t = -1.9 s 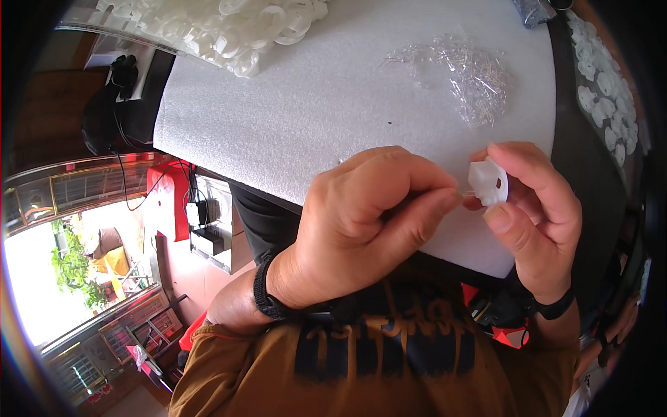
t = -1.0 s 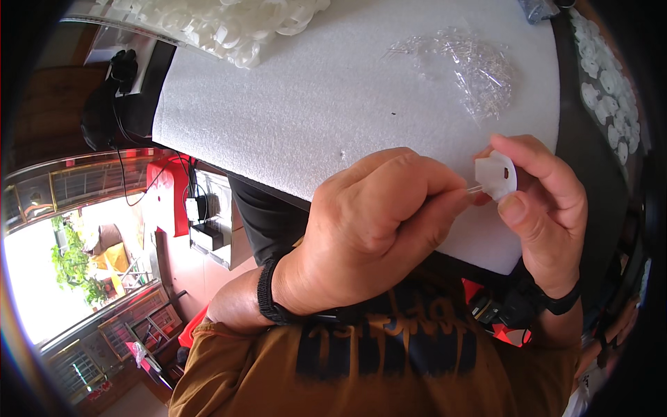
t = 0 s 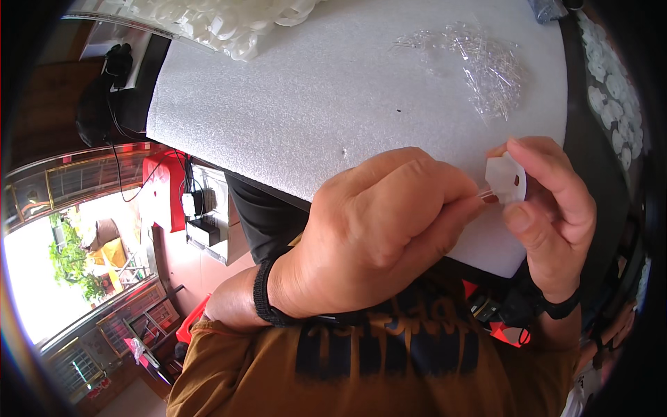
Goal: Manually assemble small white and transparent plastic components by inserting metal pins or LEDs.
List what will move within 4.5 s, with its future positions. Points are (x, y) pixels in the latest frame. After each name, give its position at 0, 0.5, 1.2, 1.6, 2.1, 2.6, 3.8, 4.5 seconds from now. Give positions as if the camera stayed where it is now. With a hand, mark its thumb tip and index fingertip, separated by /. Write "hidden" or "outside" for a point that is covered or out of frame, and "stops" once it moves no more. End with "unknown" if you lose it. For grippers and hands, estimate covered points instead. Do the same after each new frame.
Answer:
white round plastic housing: (505, 178) (505, 182) (496, 191) (499, 194) (494, 194) (562, 168) hidden hidden
clear LED with metal leads: (486, 194) (482, 197) (479, 203) (485, 206) (476, 203) (544, 172) hidden hidden
left hand: (462, 203)/(459, 188) (457, 208)/(455, 194) (451, 207)/(460, 198) (460, 206)/(470, 195) (450, 208)/(458, 198) (424, 178)/(445, 144) (260, 24)/(244, 0) outside
right hand: (517, 222)/(509, 144) (511, 230)/(513, 151) (503, 244)/(500, 158) (496, 252)/(503, 164) (498, 244)/(499, 165) (565, 204)/(574, 124) unknown

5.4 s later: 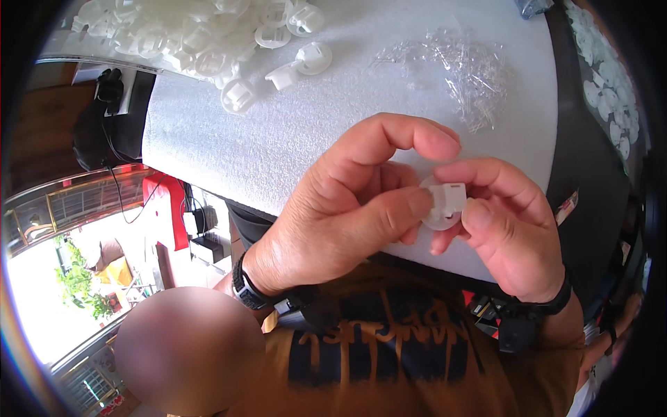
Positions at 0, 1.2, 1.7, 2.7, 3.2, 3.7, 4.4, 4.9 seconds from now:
white round plastic housing: (442, 202) (451, 223) (449, 225) (454, 226) (481, 194) (484, 187) (479, 191) (483, 194)
clear LED with metal leads: hidden hidden hidden (396, 107) (391, 121) (394, 138) (436, 201) (446, 210)
left hand: (418, 201)/(437, 149) (375, 167)/(376, 138) (368, 68)/(370, 55) (377, 108)/(376, 100) (370, 123)/(362, 119) (379, 145)/(377, 134) (402, 206)/(417, 188) (413, 216)/(427, 197)
right hand: (483, 209)/(437, 171) (470, 246)/(443, 187) (463, 254)/(440, 196) (476, 247)/(443, 195) (512, 199)/(461, 147) (515, 186)/(468, 142) (506, 203)/(469, 141) (513, 217)/(473, 146)

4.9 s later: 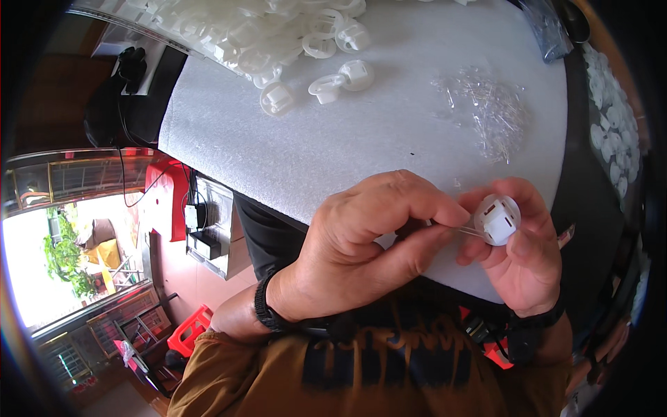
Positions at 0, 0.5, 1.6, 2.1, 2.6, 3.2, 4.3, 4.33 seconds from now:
white round plastic housing: (497, 219) (496, 226) (493, 235) (494, 237) (496, 228) (490, 223) (481, 234) (482, 233)
left hand: (437, 234)/(453, 217) (443, 239)/(455, 225) (433, 241)/(448, 231) (432, 245)/(451, 234) (438, 250)/(461, 230) (450, 238)/(468, 222) (441, 236)/(451, 222) (441, 236)/(452, 222)
right hand: (522, 241)/(492, 177) (520, 251)/(492, 184) (491, 278)/(508, 213) (487, 273)/(504, 223) (497, 267)/(507, 200) (492, 259)/(497, 196) (487, 284)/(496, 243) (490, 283)/(497, 235)

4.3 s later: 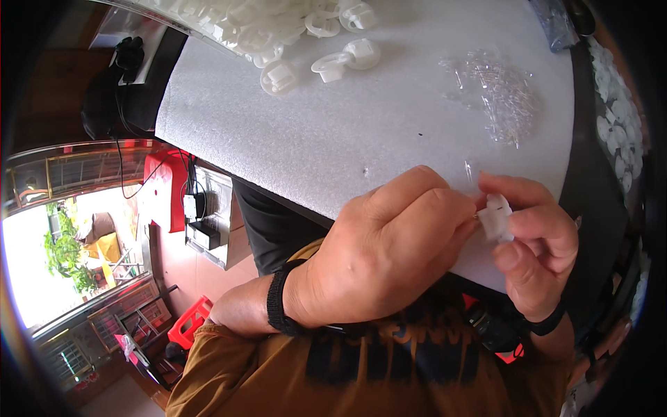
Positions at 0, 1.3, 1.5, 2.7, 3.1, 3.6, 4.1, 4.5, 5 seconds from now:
white round plastic housing: (496, 218) (486, 224) (491, 232) (483, 232) (485, 231) (521, 192) (512, 218) (506, 219) (504, 220)
clear LED with metal leads: (475, 216) (469, 220) (469, 222) hidden hidden (461, 228) (495, 242) (489, 236) (486, 232)
left hand: (452, 222)/(465, 206) (454, 232)/(455, 212) (450, 234)/(461, 216) (436, 236)/(452, 218) (419, 242)/(452, 213) (416, 221)/(439, 219) (457, 242)/(471, 255) (453, 239)/(464, 250) (460, 239)/(464, 246)
right hand: (504, 271)/(512, 220) (478, 265)/(496, 196) (473, 280)/(496, 209) (484, 267)/(478, 199) (486, 260)/(474, 200) (546, 215)/(504, 157) (531, 250)/(506, 154) (522, 258)/(504, 165) (520, 257)/(500, 169)

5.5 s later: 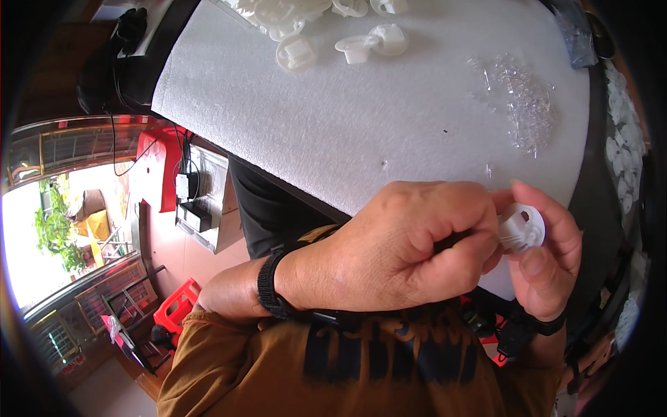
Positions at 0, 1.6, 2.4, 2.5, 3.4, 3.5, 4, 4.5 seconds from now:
white round plastic housing: (520, 228) (501, 238) (482, 239) (480, 240) (546, 239) (616, 218) hidden hidden
clear LED with metal leads: (504, 241) hidden hidden hidden (531, 230) hidden hidden hidden
left hand: (476, 244)/(477, 250) (471, 254)/(470, 246) (438, 242)/(451, 232) (437, 240)/(450, 230) (442, 235)/(444, 210) (441, 236)/(442, 214) (447, 245)/(454, 229) (464, 199)/(478, 181)
right hand: (539, 259)/(513, 176) (496, 254)/(505, 208) (473, 271)/(490, 209) (472, 272)/(490, 209) (525, 274)/(559, 197) (619, 253)/(618, 176) unknown

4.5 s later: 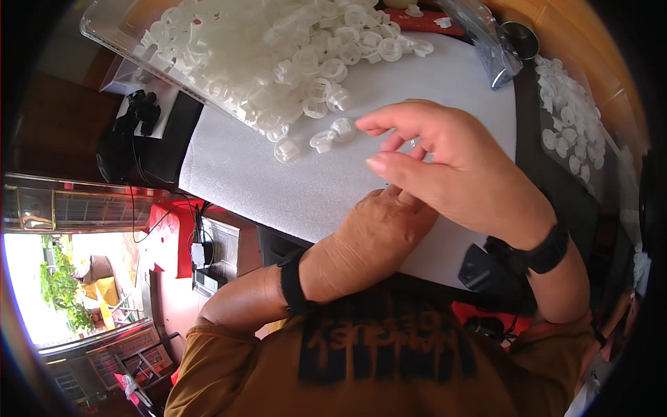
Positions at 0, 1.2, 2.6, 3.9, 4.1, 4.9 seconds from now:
white round plastic housing: (323, 141) (468, 190) (465, 201) (463, 193) stops
clear LED with metal leads: hidden (407, 192) (443, 202) (430, 207) (449, 221) (442, 206)
left hand: (414, 222)/(421, 207) (392, 190)/(397, 185) (427, 201)/(437, 191) (431, 207)/(443, 207) (434, 212)/(449, 210) (425, 207)/(436, 199)
right hand: (386, 154)/(373, 128) (491, 186)/(473, 185) (495, 196)/(463, 165) (485, 209)/(485, 184) (476, 211)/(476, 160) (481, 210)/(473, 161)

